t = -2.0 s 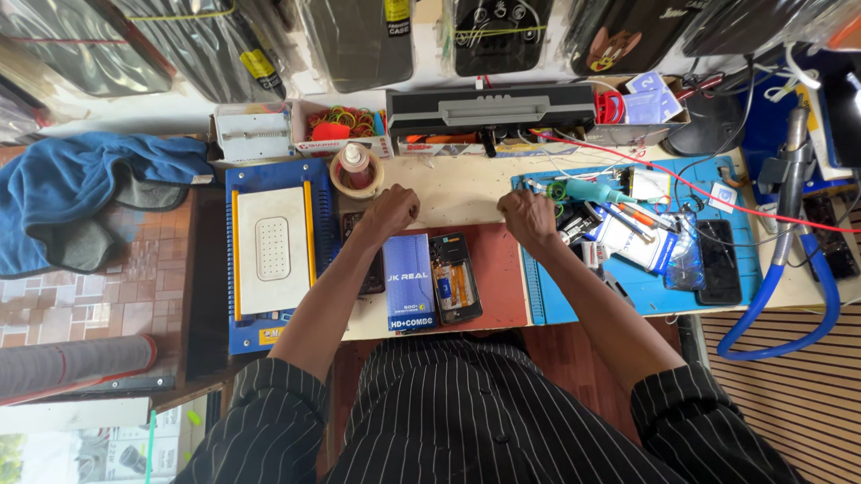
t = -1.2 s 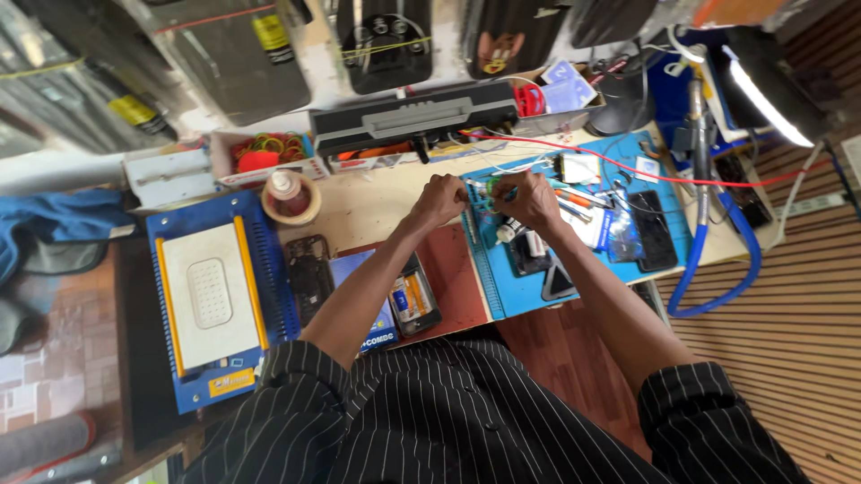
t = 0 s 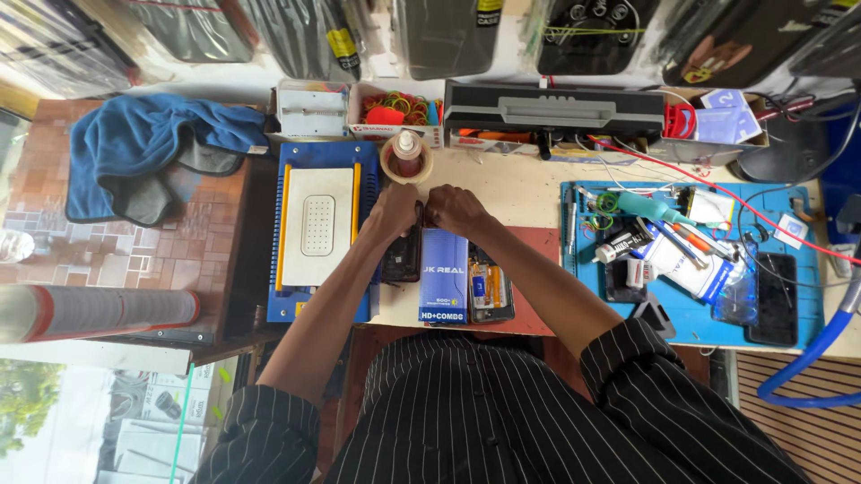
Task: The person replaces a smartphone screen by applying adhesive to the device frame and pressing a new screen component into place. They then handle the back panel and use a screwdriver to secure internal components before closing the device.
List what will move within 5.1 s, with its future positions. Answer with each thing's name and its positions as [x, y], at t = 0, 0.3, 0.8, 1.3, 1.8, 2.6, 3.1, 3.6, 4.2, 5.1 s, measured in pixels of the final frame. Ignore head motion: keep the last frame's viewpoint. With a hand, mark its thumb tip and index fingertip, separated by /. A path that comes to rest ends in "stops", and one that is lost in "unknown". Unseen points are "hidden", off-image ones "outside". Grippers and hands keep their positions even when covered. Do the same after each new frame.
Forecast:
white and blue screen box: [686, 262] [686, 262] [686, 262] [686, 262] [686, 262] [703, 253] [736, 255] [765, 258] [804, 259] [616, 256]
flat black phone panel: [622, 282] [622, 282] [622, 282] [622, 282] [622, 282] [622, 282] [622, 282] [634, 234] [636, 239] hidden
left hand: [408, 211]/[407, 212] [407, 210]/[406, 210] [462, 210]/[464, 211] [515, 211]/[519, 201] [549, 217]/[558, 201] [646, 230]/[646, 220] [655, 222]/[641, 210] [663, 250]/[625, 240] [667, 250]/[649, 227] [605, 242]/[598, 234]
right hand: [433, 215]/[432, 215] [432, 220]/[433, 213] [505, 210]/[504, 207] [601, 212]/[591, 203] [633, 225]/[622, 214] [721, 279]/[734, 252] [793, 280]/[796, 265] [822, 268]/[806, 257] [827, 264]/[830, 257] [633, 255]/[638, 240]

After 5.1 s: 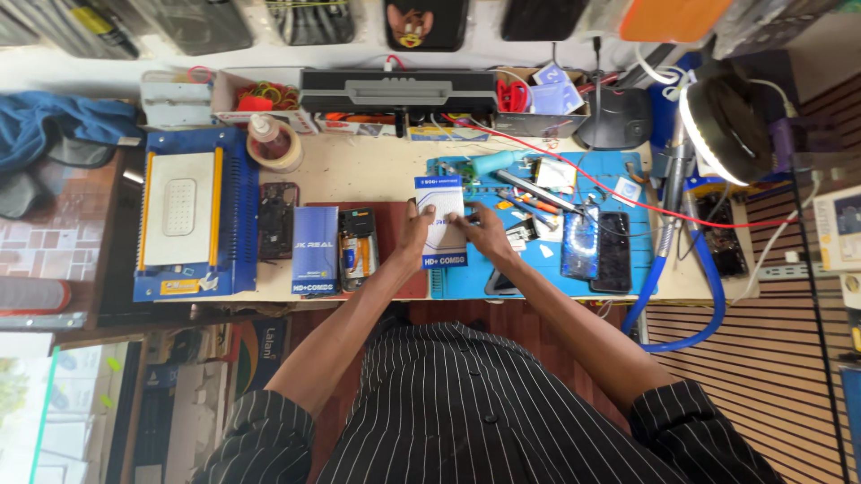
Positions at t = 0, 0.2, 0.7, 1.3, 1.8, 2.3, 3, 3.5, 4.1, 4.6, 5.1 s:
white and blue screen box: [441, 221] [420, 243] [405, 244] stops
teal plastic bottle: [492, 163] [492, 163] [492, 163] [492, 163] hidden hidden hidden hidden [492, 145] [390, 142] [390, 152]
white charger plug: [503, 239] [503, 239] [503, 239] [513, 235] [469, 149] [445, 110] [441, 101] hidden hidden hidden hidden
bunch of screwdrivers: [534, 199] [534, 199] [534, 199] [534, 199] [534, 199] [534, 199] hidden hidden [511, 169] [502, 168] [524, 179]
left hand: [434, 209]/[432, 203] [408, 222]/[405, 222] [425, 216]/[425, 200] [494, 238]/[497, 212] [460, 156]/[460, 149] [440, 133]/[441, 116] [440, 128]/[447, 105] [450, 125]/[455, 99] [480, 155]/[477, 133] [386, 151]/[381, 133] [377, 181]/[366, 158]
right hand: [451, 218]/[462, 205] [427, 235]/[432, 231] [435, 230]/[440, 226] [510, 250]/[517, 230] [478, 151]/[483, 150] [458, 108]/[468, 115] [468, 107]/[469, 110] [492, 121]/[498, 98] [513, 176]/[517, 163] [515, 169]/[511, 157] [556, 175]/[549, 148]

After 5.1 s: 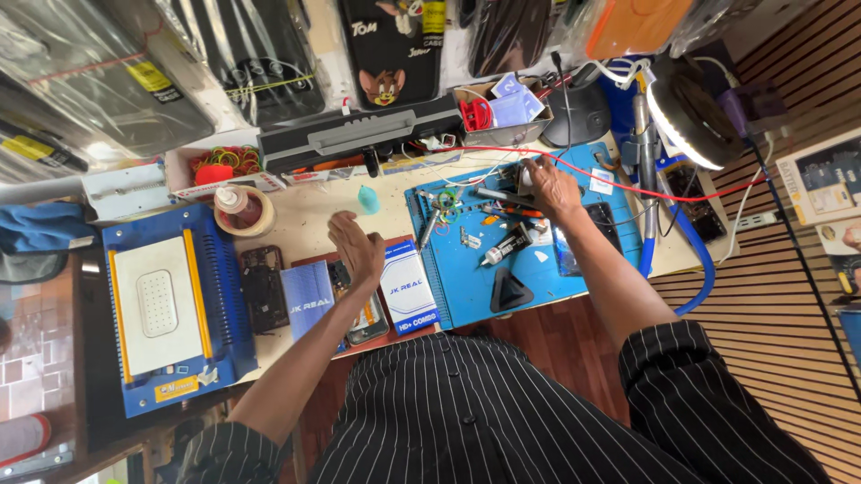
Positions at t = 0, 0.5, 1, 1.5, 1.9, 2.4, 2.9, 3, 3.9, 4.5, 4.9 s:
flat silver battery: [530, 175] [527, 175] [514, 186] [525, 174] stops
bunch of screwdrivers: [509, 203] [509, 203] [509, 203] [509, 203] [509, 203] [459, 224] [465, 254] [467, 253] [444, 239] [470, 235] [473, 245]
left hand: [371, 234]/[357, 215] [447, 209]/[446, 200] [462, 182]/[471, 174] [457, 185]/[454, 179] [453, 215]/[445, 203] [464, 192]/[466, 198] [479, 211]/[473, 222] [477, 208]/[475, 217] [450, 209]/[453, 218] [469, 202]/[477, 205] [489, 218]/[485, 223]
right hand: [541, 187]/[528, 164] [539, 173]/[546, 169] [533, 183]/[532, 187] [552, 180]/[564, 170] [515, 218]/[518, 206] [514, 205]/[519, 199] [533, 200]/[537, 194] [533, 200]/[534, 196] [485, 173]/[483, 174] [491, 229]/[493, 225] [542, 218]/[550, 202]

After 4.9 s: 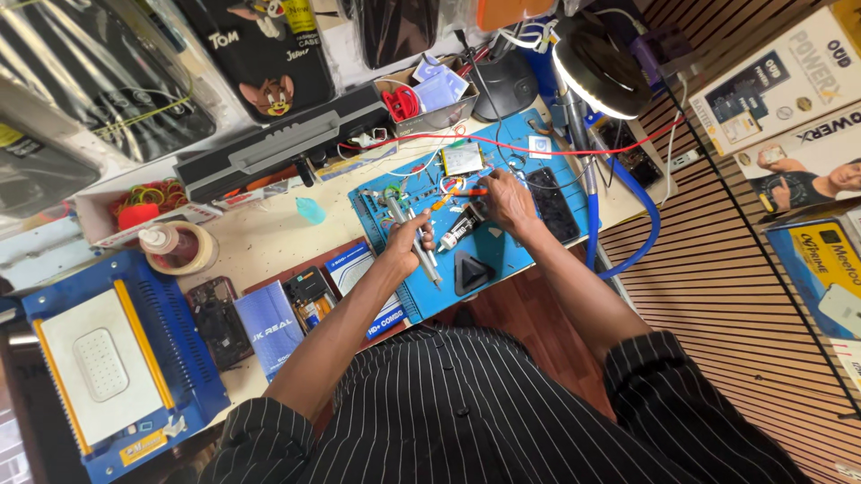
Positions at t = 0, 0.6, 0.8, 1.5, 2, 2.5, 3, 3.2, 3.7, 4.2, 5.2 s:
glossy dark grey phone: [512, 208] [512, 208] [529, 200] [480, 259] outside outside outside hidden hidden hidden hidden
bunch of screwdrivers: [416, 241] [450, 241] [452, 241] [450, 264] [278, 451] outside outside outside outside [378, 400] [462, 230]
left hand: [428, 211]/[426, 216] [452, 201]/[454, 215] [454, 205]/[455, 222] [463, 224]/[459, 235] [235, 423]/[262, 409] outside outside outside outside [355, 364]/[370, 372] [466, 199]/[468, 215]
right hand: [479, 202]/[483, 185] [493, 225]/[506, 212] [512, 226]/[536, 198] [469, 255]/[473, 235] [305, 415]/[289, 391] outside outside outside outside [376, 358]/[382, 375] [521, 203]/[529, 193]

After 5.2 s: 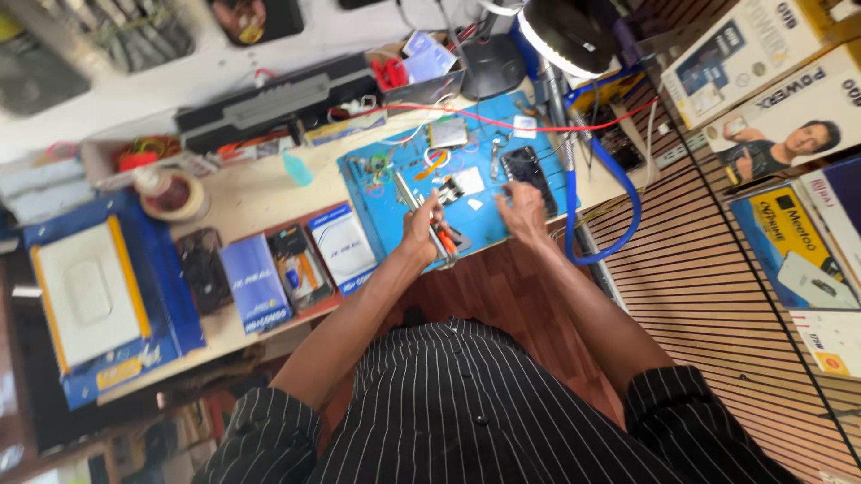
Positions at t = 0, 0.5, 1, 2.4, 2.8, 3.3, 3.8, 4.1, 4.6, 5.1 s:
black smartphone: [529, 176] [516, 177] [561, 206] [569, 199] [584, 192] [593, 209] [556, 215] [519, 209] [552, 186] [531, 197]
bunch of screwdrivers: [428, 219] [446, 202] [508, 210] [529, 185] [521, 200] [521, 200] hidden hidden hidden hidden
left hand: [433, 188]/[435, 205] [464, 188]/[460, 196] [532, 193]/[526, 201] [556, 178]/[553, 178] [572, 173]/[584, 190] [586, 197]/[591, 214] [553, 194]/[552, 200] [535, 200]/[527, 192] [573, 167]/[565, 173] [558, 196]/[531, 180]
right hand: [490, 195]/[500, 186] [509, 198]/[542, 169] [570, 217]/[571, 209] [567, 217]/[592, 203] [574, 213]/[612, 196] [589, 226]/[632, 207] [588, 209]/[590, 209] [593, 201]/[593, 198] [622, 170]/[637, 152] [609, 180]/[610, 175]

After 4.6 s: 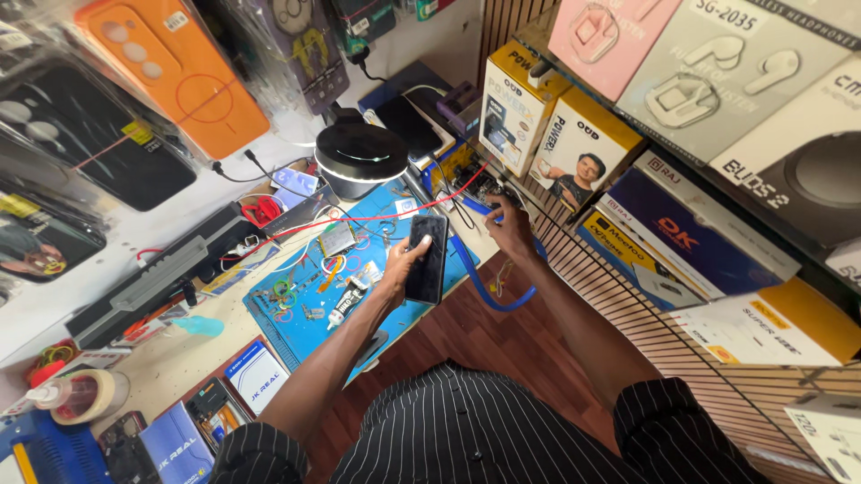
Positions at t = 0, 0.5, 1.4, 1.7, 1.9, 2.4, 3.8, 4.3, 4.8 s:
black smartphone: [426, 258] [418, 271] [422, 243] stops
left hand: [428, 240]/[430, 245] [435, 265]/[413, 257] [420, 259]/[410, 227] [430, 274]/[413, 228] [425, 274]/[417, 224] [427, 275]/[419, 228] [426, 274]/[417, 226] [428, 273]/[413, 223] [429, 272]/[406, 226]
right hand: [485, 219]/[489, 200] [486, 227]/[486, 222] [488, 199]/[498, 172] [484, 205]/[503, 169] [481, 207]/[500, 173] [482, 198]/[505, 171] [489, 206]/[503, 177] [484, 204]/[501, 179] [489, 204]/[509, 176]

